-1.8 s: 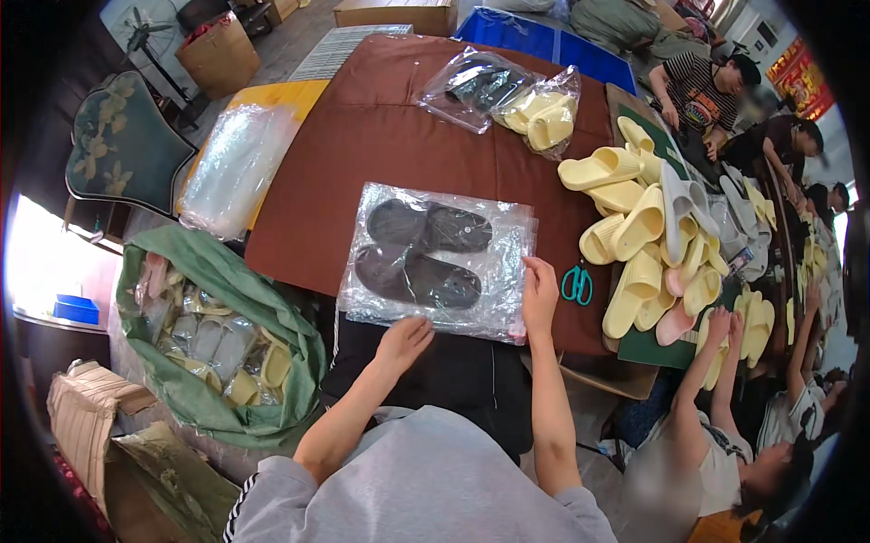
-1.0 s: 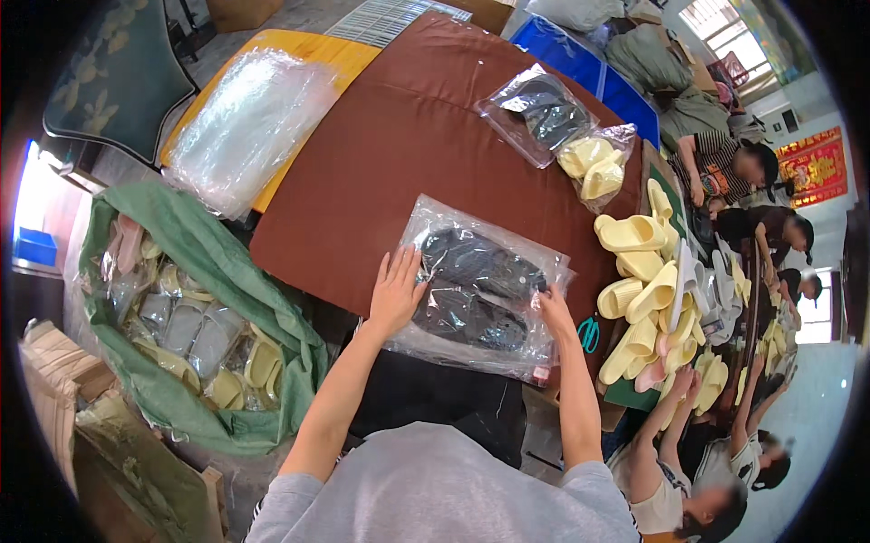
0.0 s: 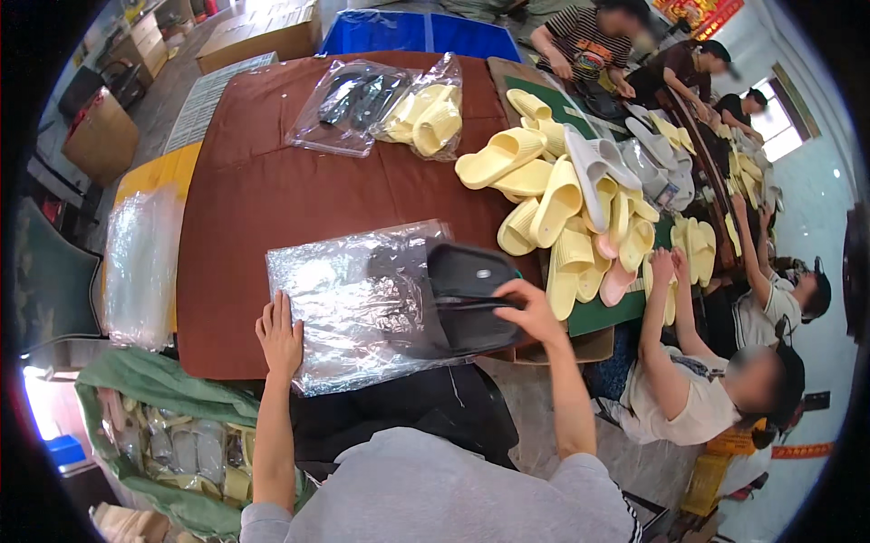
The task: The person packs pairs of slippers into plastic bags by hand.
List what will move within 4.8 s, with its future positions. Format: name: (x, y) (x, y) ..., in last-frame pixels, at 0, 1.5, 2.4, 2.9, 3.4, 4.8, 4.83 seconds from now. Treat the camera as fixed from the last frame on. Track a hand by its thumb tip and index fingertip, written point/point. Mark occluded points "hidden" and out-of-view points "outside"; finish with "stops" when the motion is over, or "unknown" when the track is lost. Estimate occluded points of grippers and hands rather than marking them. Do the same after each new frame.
pair of black slippers: (455, 296) (594, 189) stops
pair of yellow slippers: (238, 478) (242, 452) (207, 453) (220, 445) (329, 309) stops
clear plastic bag: hidden (245, 450) (192, 449) (282, 371) (363, 297) (352, 297) (352, 297)
left hand: (298, 324)/(283, 297) (237, 424)/(227, 430) (207, 470)/(194, 462) (231, 362)/(219, 326) (344, 292)/(338, 254) (348, 334)/(321, 301) (348, 333)/(321, 300)
right hand: (498, 314)/(498, 296) (384, 324)/(378, 292) (388, 328)/(384, 293) (404, 304)/(402, 283) (466, 291)/(457, 283) (386, 271)/(395, 249) (385, 272)/(393, 248)

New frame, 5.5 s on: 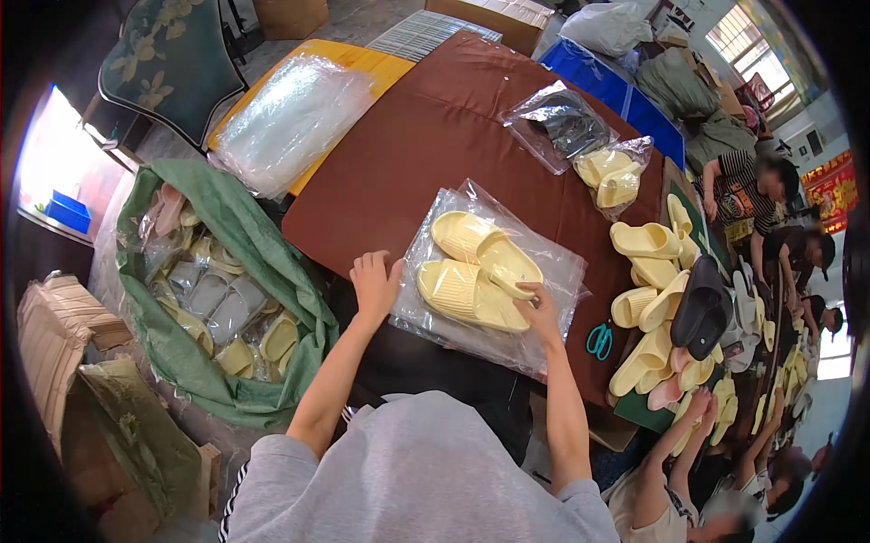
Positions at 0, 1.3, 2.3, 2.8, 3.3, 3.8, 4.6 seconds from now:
pair of yellow slippers: (478, 271) (518, 287) (620, 322) (708, 362) (707, 280) (701, 266) (701, 266)
right hand: (515, 303)/(517, 287) (557, 307)/(556, 296) (646, 354)/(649, 343) (681, 389)/(692, 387) (707, 294)/(716, 294) (478, 311)/(482, 285) (512, 263)/(526, 243)

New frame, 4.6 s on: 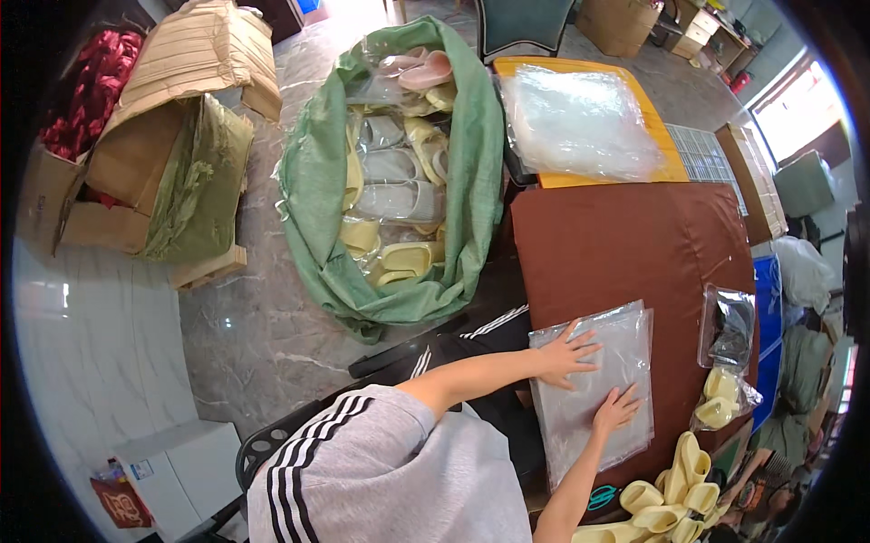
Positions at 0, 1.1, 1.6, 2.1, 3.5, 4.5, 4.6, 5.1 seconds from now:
pair of yellow slippers: (351, 174) (330, 167) (334, 159) (329, 163) (627, 425) (607, 402) stops
clear plastic bag: hidden (329, 175) (329, 163) (325, 164) (590, 392) stops
left hand: (568, 391)/(599, 370) (368, 213)/(343, 177) (337, 190)/(336, 175) (323, 171)/(315, 158) (585, 405)/(618, 395) (575, 389)/(603, 367) (580, 382)/(608, 361) (587, 337)/(595, 323)
right hand: (616, 389)/(636, 385) (617, 396)/(634, 384) (605, 401)/(620, 390) (593, 400)/(614, 387) (611, 466)/(616, 458) (579, 445)/(606, 427) (587, 447)/(602, 434) (595, 444)/(601, 435)

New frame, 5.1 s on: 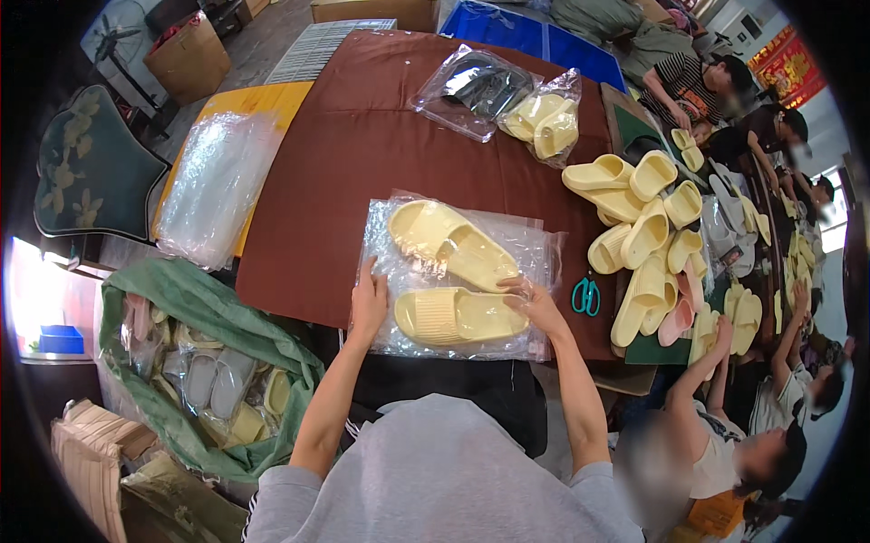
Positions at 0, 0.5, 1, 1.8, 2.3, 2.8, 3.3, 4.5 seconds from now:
pair of yellow slippers: (458, 276) (495, 275) (640, 272) (661, 208) stops
pair of light grey slippers: (217, 383) (217, 383) (217, 383) (217, 383) (217, 383) (215, 378) (194, 370) (451, 286)
clear plastic bag: (217, 383) (217, 383) (217, 383) (217, 383) (217, 383) (215, 378) (184, 366) (460, 276)
left hand: (382, 275)/(375, 260) (403, 268)/(398, 240) (402, 270)/(395, 242) (412, 267)/(401, 241) (261, 343)/(253, 342) (228, 385)/(236, 380) (213, 402)/(201, 396) (397, 289)/(391, 257)
right hand: (506, 301)/(501, 289) (540, 296)/(537, 286) (665, 317)/(669, 312) (469, 324)/(467, 295) (486, 310)/(487, 283) unknown

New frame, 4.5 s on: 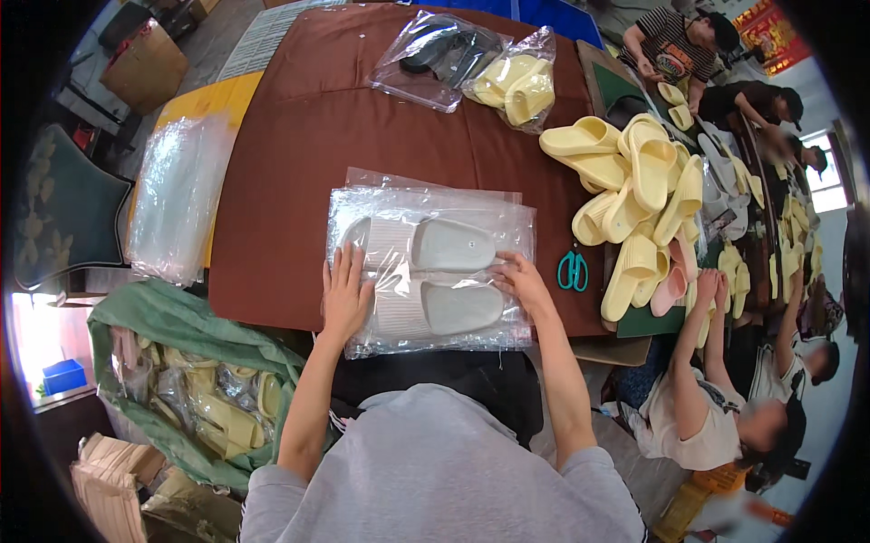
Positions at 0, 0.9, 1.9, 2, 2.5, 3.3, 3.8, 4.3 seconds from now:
pair of light grey slippers: (424, 277) (421, 279) (420, 259) (419, 260) (441, 263) (463, 268) (497, 268) (643, 244)
left hand: (369, 282)/(359, 249) (376, 278)/(360, 246) (336, 291)/(322, 270) (336, 279)/(324, 264) (336, 266)/(334, 270) (345, 235)/(344, 238) (319, 234)/(321, 237) (315, 238)/(317, 243)
right hand: (505, 267)/(499, 255) (493, 296)/(491, 245) (496, 287)/(491, 262) (496, 288)/(491, 264) (518, 285)/(513, 264) (535, 288)/(534, 275) (571, 289)/(571, 280) (681, 302)/(685, 293)

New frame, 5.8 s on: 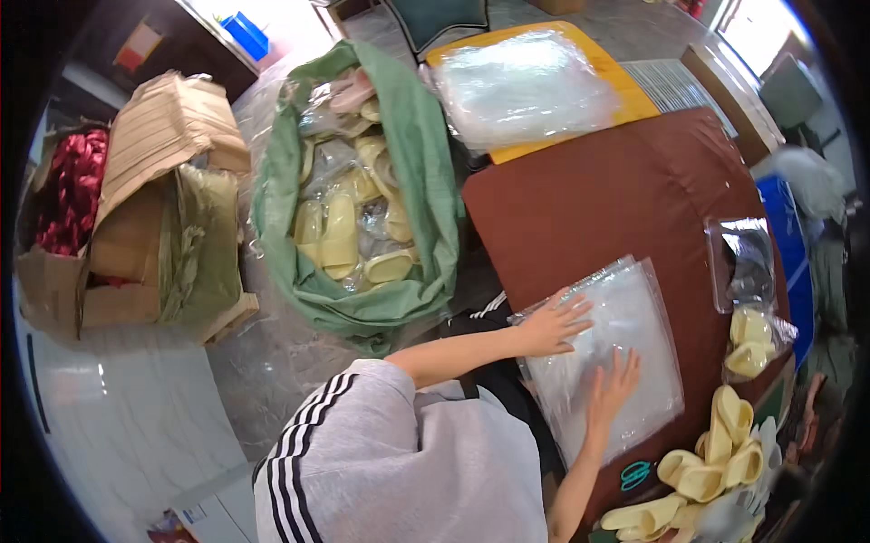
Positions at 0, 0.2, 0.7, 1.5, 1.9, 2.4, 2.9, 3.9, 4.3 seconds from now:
pair of yellow slippers: (328, 233) (328, 233) (318, 229) (587, 206) (638, 366) (606, 366) stops
clear plastic bag: (328, 229) (328, 229) (319, 224) (595, 185) (638, 370) (608, 371) (619, 374) (609, 362) (611, 364)
left hand: (570, 351)/(592, 322) (545, 305)/(556, 274) (326, 263)/(333, 236) (495, 250)/(535, 223) (563, 356)/(599, 391) (564, 362)/(592, 337) (563, 363)/(593, 328) (567, 354)/(596, 327) (569, 323)/(587, 296)
right hand: (608, 374)/(625, 355) (581, 359)/(598, 339) (584, 359)/(599, 338) (586, 362)/(603, 344) (656, 468)/(662, 459) (630, 425)/(630, 417) (644, 436)/(644, 426) (601, 400)/(623, 385) (605, 401)/(620, 395)

